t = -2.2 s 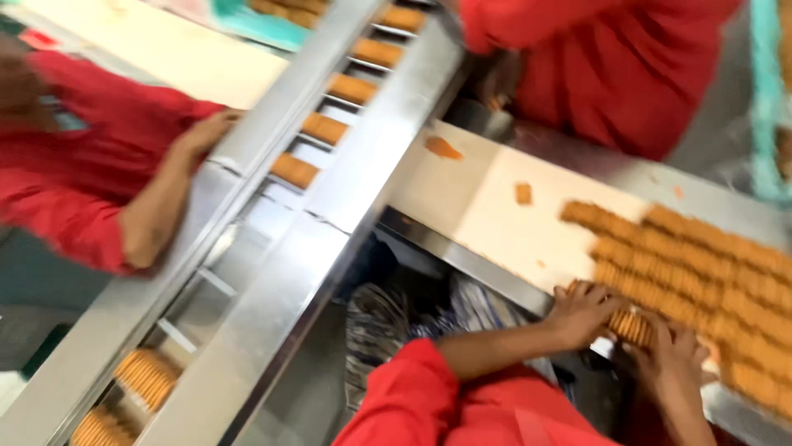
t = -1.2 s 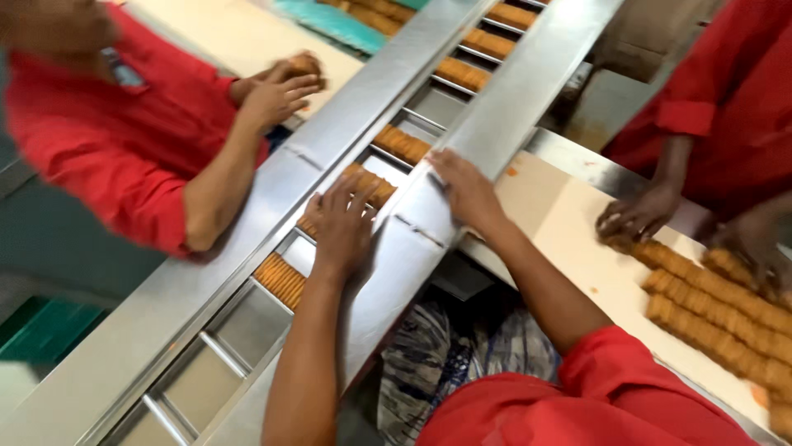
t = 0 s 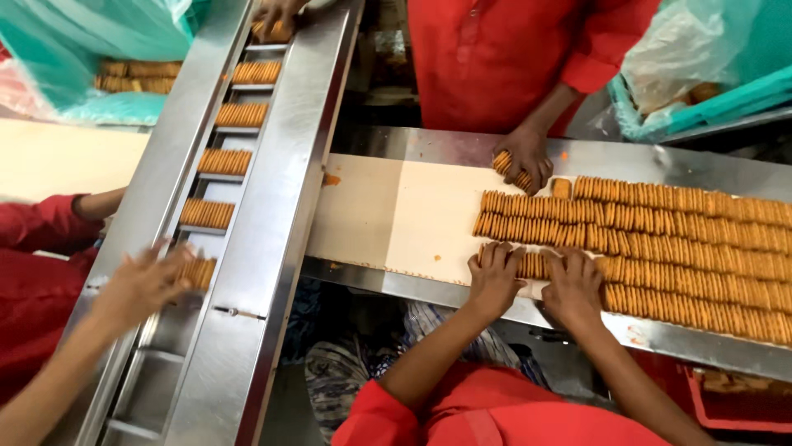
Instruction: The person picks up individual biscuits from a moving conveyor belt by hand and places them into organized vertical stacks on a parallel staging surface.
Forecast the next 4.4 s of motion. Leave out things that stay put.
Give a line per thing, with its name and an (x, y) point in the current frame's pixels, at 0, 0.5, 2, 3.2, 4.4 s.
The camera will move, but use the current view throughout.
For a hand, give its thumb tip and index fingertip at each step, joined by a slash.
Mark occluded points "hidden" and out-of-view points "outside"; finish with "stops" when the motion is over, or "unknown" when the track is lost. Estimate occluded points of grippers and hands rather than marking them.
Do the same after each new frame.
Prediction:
stack of golden biscuits: (500, 261) (439, 232) outside hidden hidden
stack of golden biscuits: (552, 266) (533, 246) (128, 378) hidden hidden
left hand: (526, 285)/(522, 248) (460, 241)/(445, 227) outside (337, 373)/(343, 342) (579, 328)/(588, 280)
right hand: (550, 286)/(546, 247) (508, 271)/(510, 240) (142, 376)/(114, 358) (227, 228)/(223, 187) (598, 311)/(617, 278)

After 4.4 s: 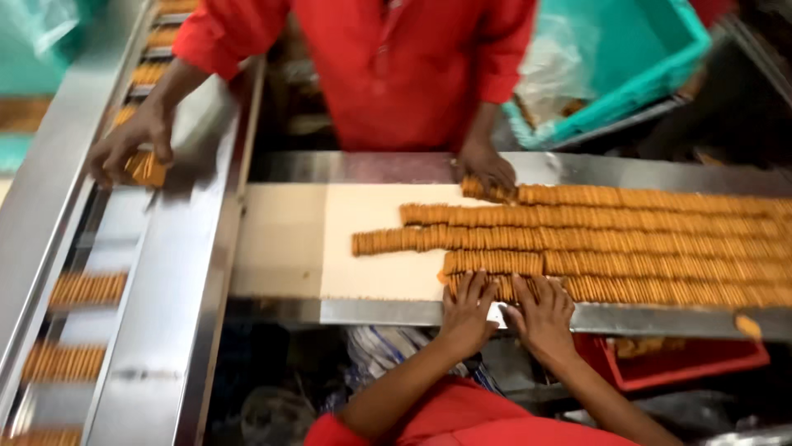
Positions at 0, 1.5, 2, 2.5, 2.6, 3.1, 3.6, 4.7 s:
stack of golden biscuits: (473, 286) outside hidden hidden hidden hidden hidden hidden
stack of golden biscuits: (527, 289) (35, 369) hidden hidden hidden hidden hidden hidden
stack of golden biscuits: hidden hidden (418, 282) (436, 262) (447, 267) (421, 276) (356, 280) outside
stack of golden biscuits: hidden hidden (467, 286) (486, 262) (496, 270) (471, 275) (440, 246) outside
left hand: (498, 333)/(497, 287) outside outside (432, 291)/(423, 260) (451, 285)/(436, 253) (461, 295)/(449, 262) (387, 289)/(362, 253) outside
right hand: (511, 314)/(520, 281) (26, 334)/(2, 332) (282, 392)/(242, 386) (476, 285)/(480, 251) (481, 286)/(483, 252) (456, 295)/(458, 260) (434, 248)/(432, 222) (68, 395)/(32, 406)

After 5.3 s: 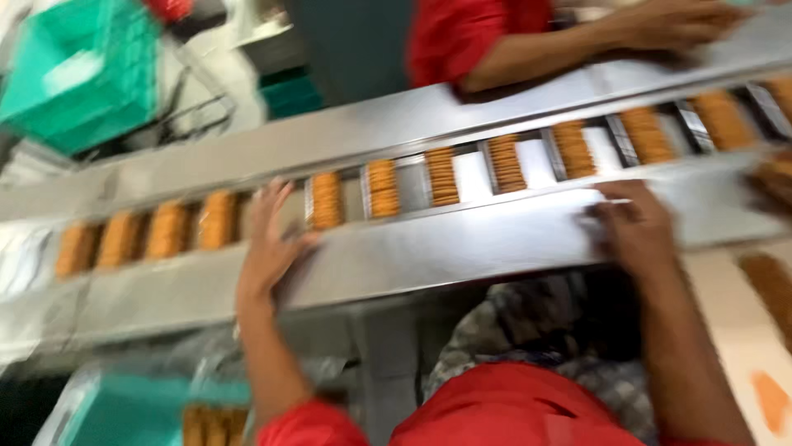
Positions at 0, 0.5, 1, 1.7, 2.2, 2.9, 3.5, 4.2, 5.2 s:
stack of golden biscuits: hidden hidden outside outside (603, 267) (329, 202) (273, 207) hidden hidden
stack of golden biscuits: hidden hidden outside outside (615, 260) (446, 270) (442, 172) hidden hidden
left hand: (319, 243)/(287, 189) (526, 340)/(554, 282) outside outside (629, 301)/(620, 238) (399, 197)/(396, 149) (361, 171)/(363, 152) (645, 381)/(671, 372) outside
right hand: (600, 204)/(599, 191) outside outside outside (612, 288)/(624, 233) (450, 292)/(425, 258) (478, 165)/(485, 126) outside outside

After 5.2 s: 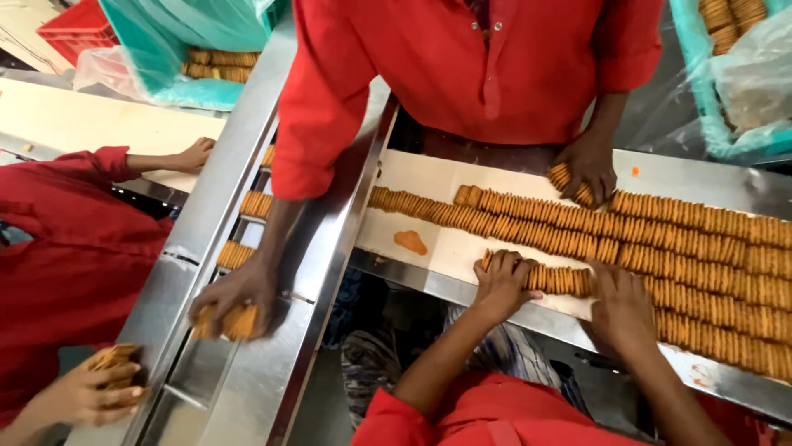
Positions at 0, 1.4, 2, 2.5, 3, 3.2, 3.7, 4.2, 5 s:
stack of golden biscuits: (512, 271) (376, 203) (182, 356) (117, 415) hidden hidden hidden hidden hidden
stack of golden biscuits: (572, 281) (525, 241) (236, 363) (142, 336) (164, 329) (164, 329) hidden hidden hidden
stack of golden biscuits: hidden hidden hidden hidden (492, 207) (541, 223) (530, 225) (280, 237) (218, 291)
left hand: (540, 297)/(533, 262) (414, 241)/(418, 217) (184, 273)/(160, 255) (126, 379)/(85, 371) (317, 371)/(317, 359) (396, 361)/(419, 351) (406, 344)/(424, 314) (401, 355)/(407, 336) (391, 356)/(399, 317)
right hand: (592, 302)/(587, 255) (512, 259)/(518, 223) (274, 371)/(241, 337) (188, 325)/(169, 301) (461, 238)/(475, 194) (508, 238)/(530, 206) (499, 237)/(521, 206) (285, 260)/(270, 225) (312, 243)/(302, 214)

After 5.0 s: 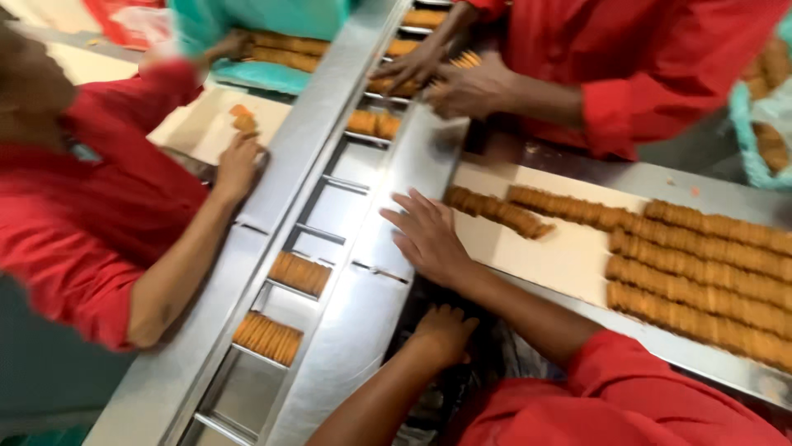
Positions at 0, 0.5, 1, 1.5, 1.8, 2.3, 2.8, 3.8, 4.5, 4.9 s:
stack of golden biscuits: (535, 201) (534, 200) (525, 193) (351, 168) (306, 230) hidden hidden hidden hidden hidden
stack of golden biscuits: hidden hidden hidden (602, 289) (602, 289) (602, 289) (597, 292) (345, 178) (334, 202) hidden
stack of golden biscuits: hidden hidden hidden (657, 309) (657, 309) (657, 309) (663, 318) (420, 158) (365, 157) hidden
left hand: (465, 363)/(471, 324) (468, 364)/(468, 326) (470, 359)/(471, 330) (464, 356)/(466, 323) (479, 384)/(477, 356) outside (629, 325)/(633, 283) (370, 187)/(359, 159) (429, 187)/(433, 165) (591, 302)/(578, 280)
right hand: (403, 235)/(396, 205) (489, 223)/(507, 196) (494, 207)/(510, 175) (341, 185)/(333, 158) (383, 247)/(373, 216) (543, 353)/(524, 338) (643, 336)/(664, 301) (407, 187)/(404, 148) (454, 278)/(439, 261) (626, 305)/(617, 288)

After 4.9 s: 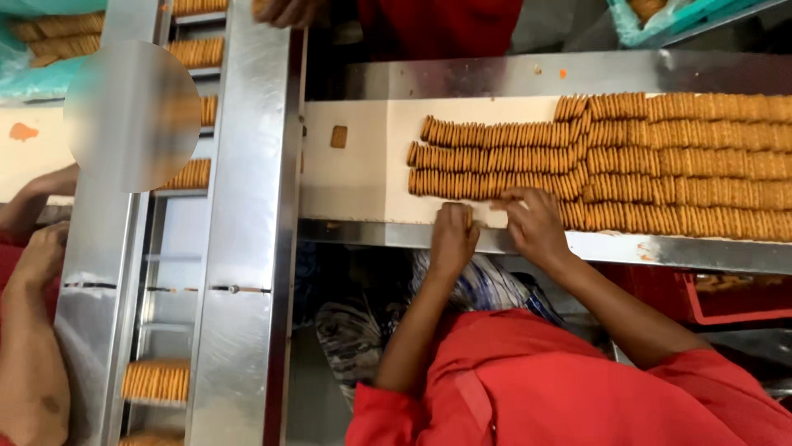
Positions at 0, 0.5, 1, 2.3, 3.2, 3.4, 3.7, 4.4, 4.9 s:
stack of golden biscuits: (437, 183) (440, 182) (400, 194) hidden hidden hidden hidden hidden hidden
stack of golden biscuits: (494, 186) (491, 185) (469, 178) hidden hidden hidden hidden hidden hidden
single golden biscuit: hidden hidden hidden (411, 185) (427, 163) (427, 163) hidden hidden hidden
stack of golden biscuits: hidden hidden hidden (528, 196) (524, 211) (515, 208) (464, 216) outside outside
stack of golden biscuits: hidden hidden hidden (590, 199) (581, 207) (572, 211) (521, 209) outside (166, 414)
left hand: (479, 224)/(461, 209) (432, 204)/(421, 167) (440, 206)/(433, 175) (414, 234)/(403, 197) (535, 235)/(531, 195) (534, 234)/(526, 197) (502, 233)/(487, 194) outside outside
right hand: (508, 217)/(494, 205) (471, 210)/(477, 171) (461, 202)/(460, 164) (444, 281)/(427, 272) (565, 234)/(567, 197) (554, 238)/(559, 199) (508, 235)/(500, 191) outside (207, 411)/(163, 391)

